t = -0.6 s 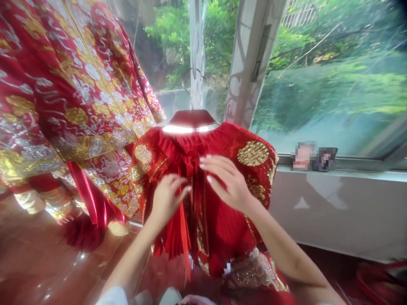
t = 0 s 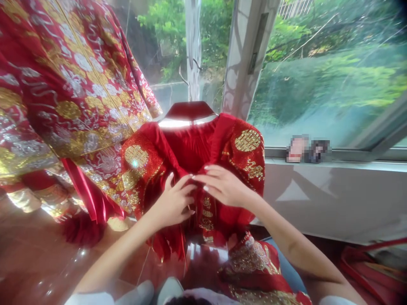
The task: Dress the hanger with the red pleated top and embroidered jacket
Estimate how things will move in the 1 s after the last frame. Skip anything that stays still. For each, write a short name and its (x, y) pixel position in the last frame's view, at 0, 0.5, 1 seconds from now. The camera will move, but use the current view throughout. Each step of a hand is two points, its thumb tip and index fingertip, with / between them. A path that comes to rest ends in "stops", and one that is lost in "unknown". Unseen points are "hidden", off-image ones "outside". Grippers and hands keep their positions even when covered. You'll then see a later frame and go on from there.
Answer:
left hand: (193, 209)/(191, 205) (201, 221)/(186, 222) (184, 177)/(185, 180)
right hand: (203, 183)/(192, 176) (196, 190)/(200, 195) (189, 180)/(187, 186)

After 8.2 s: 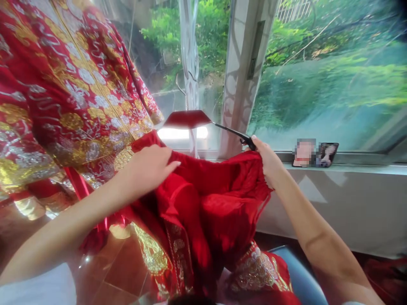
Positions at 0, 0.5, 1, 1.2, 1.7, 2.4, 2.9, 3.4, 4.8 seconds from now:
red pleated top with gold embroidery: (197, 208) (203, 196) (203, 191) (203, 185) (189, 200) (187, 198) (197, 191) (191, 194) (196, 200)
left hand: (179, 162)/(170, 163) (244, 131)/(229, 135) (247, 131)/(240, 128) (242, 129)/(248, 99) (230, 121)/(254, 104) (167, 170)/(142, 158) (118, 141)/(121, 137) (155, 156)/(156, 144) (166, 134)/(161, 142)
right hand: (249, 135)/(243, 143) (261, 161)/(244, 145) (264, 130)/(258, 128) (273, 101)/(266, 101) (227, 155)/(221, 146) (185, 125)/(194, 126) (185, 126)/(193, 125) stops

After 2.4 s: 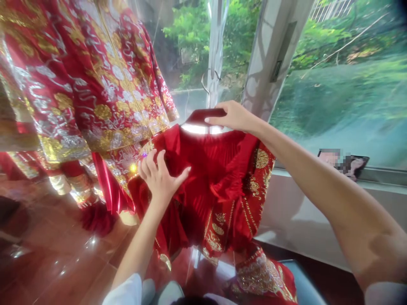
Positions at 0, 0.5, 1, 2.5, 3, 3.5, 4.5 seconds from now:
red pleated top with gold embroidery: (200, 191) (210, 186) (207, 186) (212, 192) (203, 180) (208, 181) (219, 180)
left hand: (184, 163)/(162, 149) (142, 132)/(145, 129) (177, 148)/(177, 137) (190, 128)/(183, 135) (162, 128)/(157, 139) unknown
right hand: (206, 122)/(214, 123) (205, 122)/(213, 122) (204, 122)/(212, 123) (205, 121)/(211, 122) (206, 120)/(212, 121) (247, 146)/(236, 123) (277, 116)/(293, 134)

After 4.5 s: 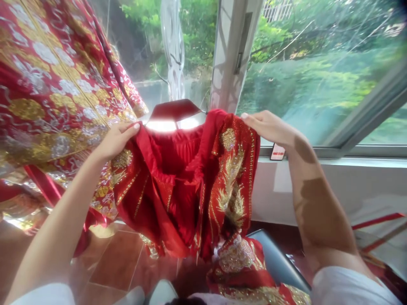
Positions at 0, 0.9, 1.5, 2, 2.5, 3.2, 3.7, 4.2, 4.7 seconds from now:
red pleated top with gold embroidery: (188, 182) (183, 186) (182, 190) (178, 186) (176, 193) (180, 196) (180, 195) (181, 192) (183, 193)
left hand: (140, 127)/(139, 139) (136, 127)/(131, 139) (137, 125)/(133, 140) (124, 108)/(129, 127) (131, 131)/(128, 142) (122, 129)/(110, 144) (128, 127)/(114, 141) (146, 152)/(131, 135) (141, 149)/(118, 132)
right hand: (235, 112)/(250, 129) (278, 122)/(275, 122) (247, 112)/(231, 132) (224, 103)/(213, 114) (208, 112)/(232, 119) (209, 105)/(232, 113) (215, 110)/(217, 125) (214, 122)/(212, 123) (207, 136)/(218, 119)

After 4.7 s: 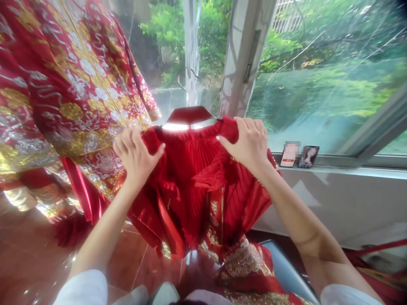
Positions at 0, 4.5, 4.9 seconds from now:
red pleated top with gold embroidery: (197, 186) (191, 193) (200, 187)
dark red hanger with metal hook: (189, 115) (179, 118) (190, 115)
left hand: (162, 145)/(144, 130) (162, 114)/(155, 120) (161, 125)/(161, 120)
right hand: (221, 137)/(231, 122) (165, 116)/(167, 120) (213, 117)/(208, 109)

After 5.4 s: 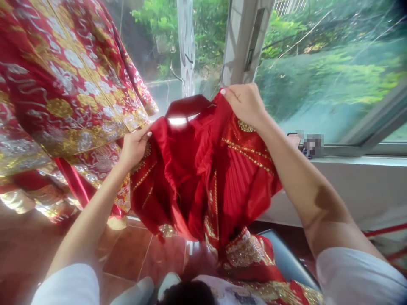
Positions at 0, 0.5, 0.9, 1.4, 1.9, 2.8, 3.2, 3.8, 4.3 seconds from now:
red pleated top with gold embroidery: (202, 169) (195, 180) (192, 176) (194, 169) (195, 166) (198, 161) (198, 160) (198, 164) (196, 165)
left hand: (149, 131)/(155, 123) (158, 127)/(156, 125) (157, 142)/(152, 127) (178, 187)/(179, 196) (188, 202)/(188, 207) (190, 225)/(193, 224) (192, 225)/(196, 228) (191, 228)/(196, 232) (189, 214)/(191, 212)
right hand: (218, 94)/(225, 111) (225, 113)/(243, 124) (233, 121)/(230, 123) (204, 179)/(207, 192) (204, 186)/(203, 188) (197, 219)/(199, 220) (195, 220)/(194, 225) (193, 218)/(199, 227) (191, 205)/(193, 218)

